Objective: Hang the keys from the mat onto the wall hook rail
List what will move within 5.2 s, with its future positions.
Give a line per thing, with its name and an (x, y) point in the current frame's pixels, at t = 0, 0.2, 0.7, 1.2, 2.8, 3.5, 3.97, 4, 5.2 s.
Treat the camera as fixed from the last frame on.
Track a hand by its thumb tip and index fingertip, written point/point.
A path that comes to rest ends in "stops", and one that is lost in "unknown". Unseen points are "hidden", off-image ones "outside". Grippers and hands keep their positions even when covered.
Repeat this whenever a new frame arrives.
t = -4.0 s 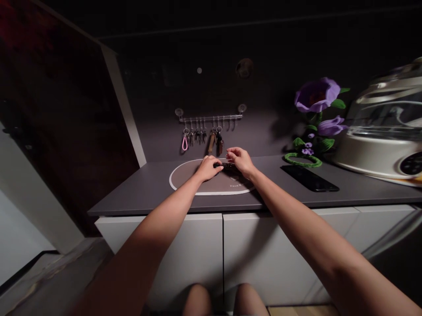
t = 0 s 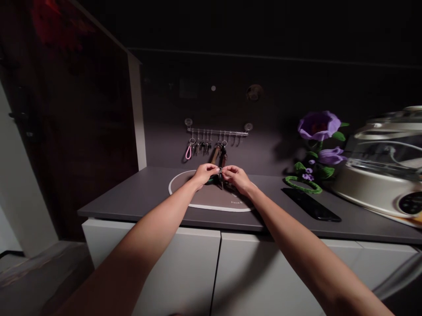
small bunch of black-headed keys: (221, 176) (221, 176) (226, 168) (231, 153) (228, 153) (227, 150) stops
left hand: (221, 169)/(219, 169) (221, 169)/(220, 168) (220, 167)/(220, 169) (218, 171)/(220, 173) (213, 171)/(216, 171) (214, 176)/(217, 173) (217, 176)/(220, 175) (217, 175)/(221, 175) (222, 165)/(220, 165)
right hand: (223, 170)/(224, 170) (222, 172)/(223, 172) (227, 162)/(228, 164) (233, 143)/(234, 144) (229, 156)/(231, 153) (219, 185)/(219, 184) (222, 177)/(222, 178) (222, 176)/(222, 178) (226, 164)/(225, 166)

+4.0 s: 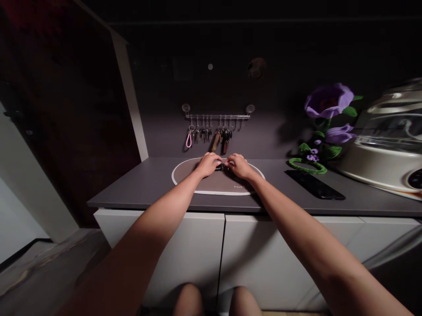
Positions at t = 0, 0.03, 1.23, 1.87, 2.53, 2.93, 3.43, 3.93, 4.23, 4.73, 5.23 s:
key bunch with black-green fob and carabiner: (222, 167) (222, 167) (221, 162) (223, 160) (234, 143) (237, 136) (235, 137) (235, 138) stops
left hand: (220, 162)/(223, 161) (220, 162)/(223, 161) (224, 151)/(222, 151) (224, 148)/(223, 147) (220, 151)/(221, 152) (223, 157)/(225, 160) (223, 158)/(224, 161) (223, 158)/(224, 161) (223, 158)/(224, 162) (224, 160)/(226, 163) (228, 164)/(229, 167)
right hand: (225, 163)/(225, 164) (225, 162)/(225, 164) (228, 149)/(227, 152) (229, 148)/(228, 150) (239, 133)/(240, 135) (243, 124)/(244, 126) (242, 126)/(243, 126) (241, 128)/(241, 128) (240, 130)/(241, 131) (242, 132)/(243, 131) (240, 154)/(239, 152)

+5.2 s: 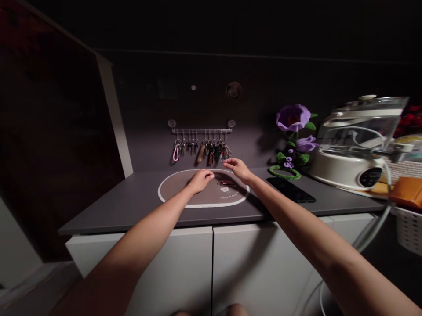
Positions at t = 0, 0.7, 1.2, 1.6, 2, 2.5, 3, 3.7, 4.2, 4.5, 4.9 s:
key with red tag: (226, 183) (223, 183) (220, 179) (218, 179) (218, 178) (228, 159) (230, 145) stops
left hand: (213, 176)/(214, 177) (216, 181)/(217, 182) (217, 179)/(218, 181) (217, 174)/(217, 176) (216, 172)/(217, 173) (211, 171)/(211, 173) (209, 172)/(210, 173) (209, 172)/(210, 173) (209, 172)/(210, 172) (211, 173)/(210, 170) (208, 172)/(194, 148)
right hand: (223, 165)/(223, 163) (222, 182)/(222, 184) (219, 177)/(220, 178) (219, 174)/(220, 175) (220, 171)/(221, 172) (228, 152)/(230, 155) (229, 139)/(229, 138) (228, 142)/(227, 139) (227, 143)/(228, 144) (228, 145)/(229, 145) (218, 163)/(227, 145)

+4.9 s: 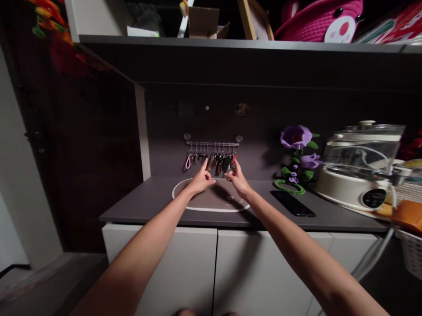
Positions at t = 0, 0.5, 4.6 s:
keys with dark brown fob: (219, 166) (219, 166) (214, 190)
key bunch with black-green fob and carabiner: (226, 164) (226, 164) (222, 185)
left hand: (216, 182)/(205, 159) (205, 201)/(192, 173) unknown
right hand: (225, 174)/(233, 159) (222, 199)/(232, 174) (217, 176)/(218, 176)

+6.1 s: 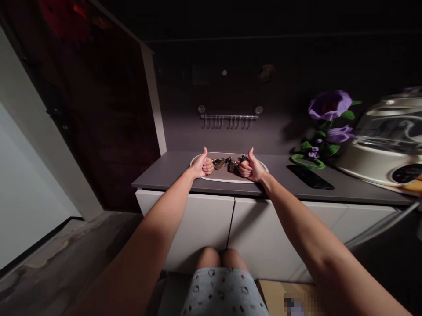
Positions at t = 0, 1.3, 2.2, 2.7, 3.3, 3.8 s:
keys with pink loop strap: hidden (200, 162) (199, 162) (200, 161) (201, 157) (203, 149)
left hand: (204, 147)/(203, 163) (202, 150)/(204, 151) (202, 153)/(202, 156) (202, 147)/(204, 150) (203, 143)/(204, 145) (198, 142)/(199, 147)
right hand: (251, 149)/(251, 167) (210, 149)/(209, 150) (208, 155)/(207, 157) (206, 154)/(205, 154) (205, 147)/(206, 148) (207, 140)/(208, 142)

